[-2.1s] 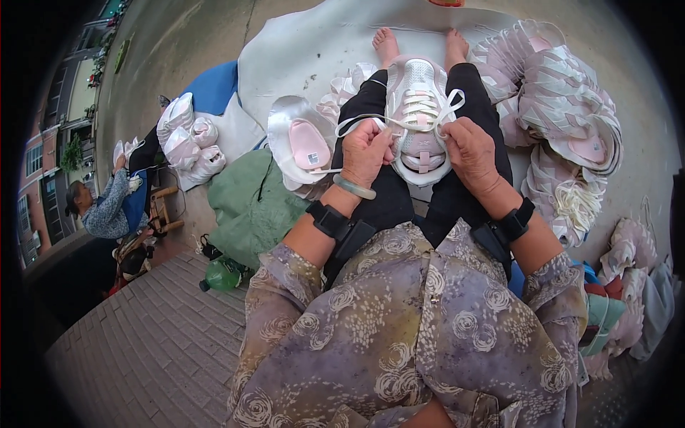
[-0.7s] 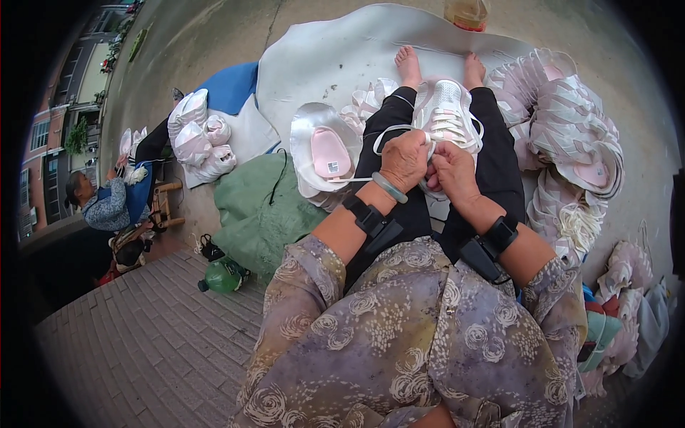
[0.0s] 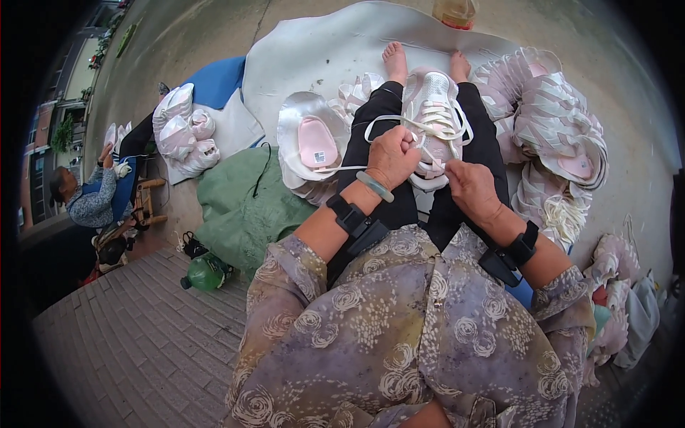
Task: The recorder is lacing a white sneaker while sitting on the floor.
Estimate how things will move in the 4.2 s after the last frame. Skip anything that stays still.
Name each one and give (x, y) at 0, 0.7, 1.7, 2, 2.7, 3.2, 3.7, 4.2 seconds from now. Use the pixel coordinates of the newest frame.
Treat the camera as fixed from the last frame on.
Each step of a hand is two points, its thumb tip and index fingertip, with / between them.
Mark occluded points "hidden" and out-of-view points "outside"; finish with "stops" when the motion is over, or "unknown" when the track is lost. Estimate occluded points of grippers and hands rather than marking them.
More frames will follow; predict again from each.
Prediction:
left hand: (415, 144)/(408, 142) (443, 151)/(450, 146) (365, 158)/(363, 153) (407, 125)/(407, 100) (416, 129)/(409, 131) (413, 131)/(413, 140) (412, 134)/(403, 131) (428, 117)/(420, 114)
right hand: (451, 170)/(454, 171) (458, 142)/(460, 145) (461, 128)/(463, 131) (463, 128)/(459, 134) (450, 134)/(455, 136) (454, 134)/(460, 137) (453, 135)/(458, 139) (455, 119)/(461, 119)

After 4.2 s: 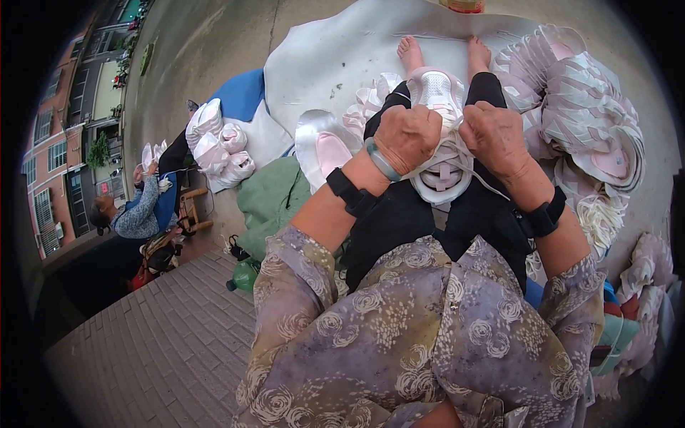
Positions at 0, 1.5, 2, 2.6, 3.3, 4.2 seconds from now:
white and pink sneaker upper: (325, 150) (325, 150) (325, 150) (325, 150) (322, 148) (342, 145)
left hand: (432, 129)/(423, 128) (415, 156)/(413, 149) (399, 130)/(401, 125) (396, 133)/(396, 129) (354, 159)/(347, 151) (285, 153)/(281, 167)
right hand: (462, 128)/(470, 127) (470, 159)/(466, 148) (467, 136)/(466, 133) (484, 150)/(481, 138) (472, 160)/(481, 140) (471, 151)/(491, 122)

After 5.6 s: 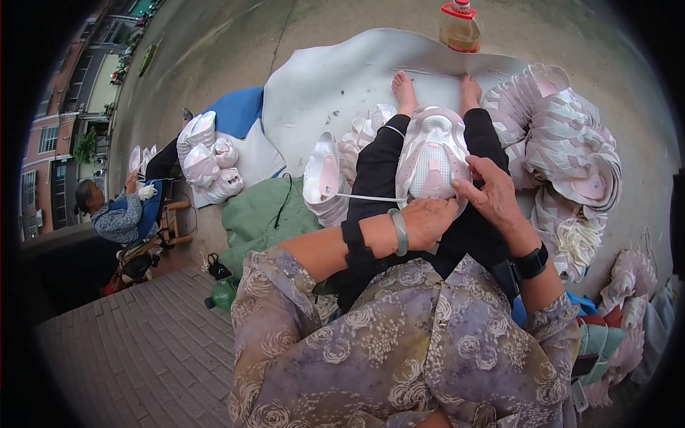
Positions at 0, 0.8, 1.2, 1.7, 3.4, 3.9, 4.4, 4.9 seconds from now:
white and pink sneaker upper: (433, 163) (429, 173) (425, 173) (417, 174) (436, 165) stops
white shoelace: hidden hidden hidden hidden (449, 185) (451, 175) (446, 165) (445, 159)
left hand: (433, 223)/(451, 206) (407, 196)/(405, 174) (392, 176)/(389, 177) (387, 178)/(380, 183) (434, 191)/(432, 189) (437, 182)/(431, 181) (440, 168)/(435, 157) (437, 161)/(433, 151)
right hand: (460, 181)/(469, 163) (445, 199)/(449, 177) (544, 216)/(544, 214) (552, 231)/(556, 230) (463, 194)/(459, 175) (472, 174)/(472, 168) (459, 172)/(455, 168) (460, 165)/(458, 162)

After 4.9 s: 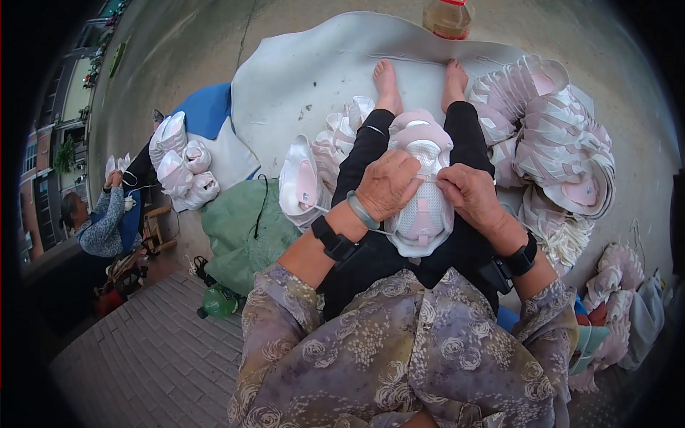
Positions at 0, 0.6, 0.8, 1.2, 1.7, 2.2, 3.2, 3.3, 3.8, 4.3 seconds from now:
left hand: (419, 178)/(416, 169) (417, 175)/(413, 168) (417, 176)/(413, 167) (417, 175)/(413, 166) (413, 185)/(410, 169) (415, 180)/(415, 169) (419, 179)/(421, 172) (419, 177)/(420, 171) (399, 160)/(397, 162) (287, 174)/(281, 166)
right hand: (445, 183)/(443, 179) (442, 179)/(444, 174) (440, 178)/(443, 174) (441, 178)/(442, 175) (441, 179)/(445, 174) (438, 178)/(443, 176) (437, 177)/(439, 177) (434, 177)/(439, 177) (447, 183)/(448, 172) (464, 184)/(455, 167)

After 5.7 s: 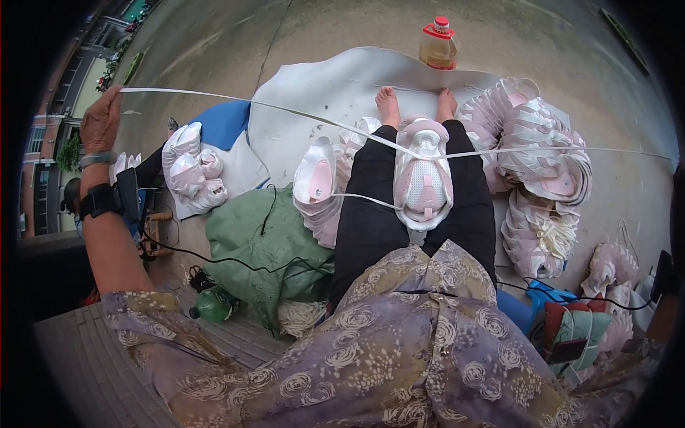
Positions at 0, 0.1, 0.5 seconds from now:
white shoelace: (425, 158) (404, 160) (404, 161)
left hand: (101, 116)/(101, 107) (79, 117)/(79, 109) unknown
right hand: (431, 84)/(433, 85) (418, 87)/(420, 88) (428, 90)/(428, 88)

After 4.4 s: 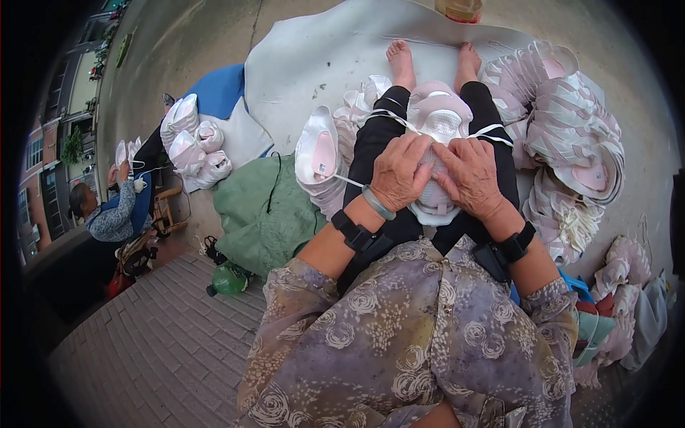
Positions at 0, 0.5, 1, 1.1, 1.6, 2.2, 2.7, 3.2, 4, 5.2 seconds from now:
white shoelace: (432, 139) (433, 139) (433, 133) (433, 130) (424, 125) (438, 138) (429, 139) (426, 143) (426, 144) (452, 135)
left hand: (427, 161)/(425, 135) (419, 158)/(415, 151) (419, 151)/(419, 141) (422, 150)/(420, 143) (424, 141)/(425, 132) (411, 151)/(410, 138) (404, 126)/(395, 130) (405, 123)/(404, 130) (404, 115)/(402, 130) (439, 144)/(424, 106)
right hand: (441, 175)/(438, 146) (431, 163)/(432, 150) (435, 154)/(440, 143) (436, 151)/(441, 142) (428, 145)/(429, 141) (545, 269)/(550, 264) (466, 180)/(469, 164) (455, 179)/(457, 166) (498, 247)/(500, 242) (458, 160)/(457, 135)

